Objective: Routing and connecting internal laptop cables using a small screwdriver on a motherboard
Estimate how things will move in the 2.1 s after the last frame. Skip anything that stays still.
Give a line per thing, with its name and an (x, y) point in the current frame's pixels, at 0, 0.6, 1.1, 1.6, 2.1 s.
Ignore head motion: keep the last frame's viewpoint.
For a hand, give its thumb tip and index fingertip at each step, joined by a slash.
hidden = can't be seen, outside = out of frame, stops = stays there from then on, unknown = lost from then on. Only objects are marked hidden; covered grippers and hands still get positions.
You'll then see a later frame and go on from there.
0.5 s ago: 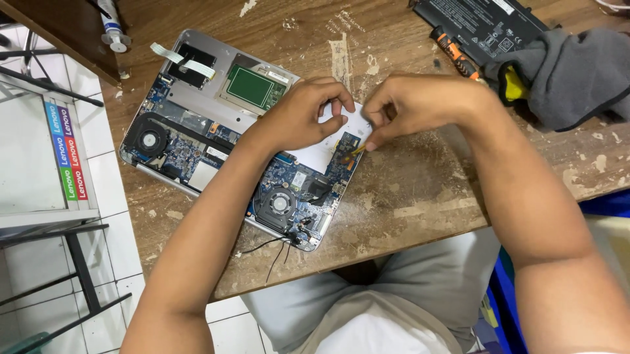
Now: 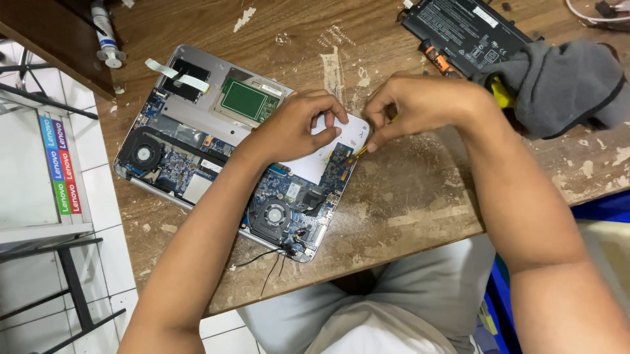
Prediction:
yellow and red pry tool: (366, 148) (387, 95) (413, 110) (413, 110) hidden
orange and black screwdriver: (440, 61) hidden hidden (441, 66) (401, 75)
left hand: (336, 132)/(344, 124) (346, 142)/(346, 131) (350, 158)/(349, 131) (349, 153)/(349, 132) (347, 153)/(347, 134)
right hand: (368, 151)/(386, 141) (392, 103)/(409, 103) (414, 85)/(428, 86) (448, 89)/(452, 84) (382, 111)/(371, 63)

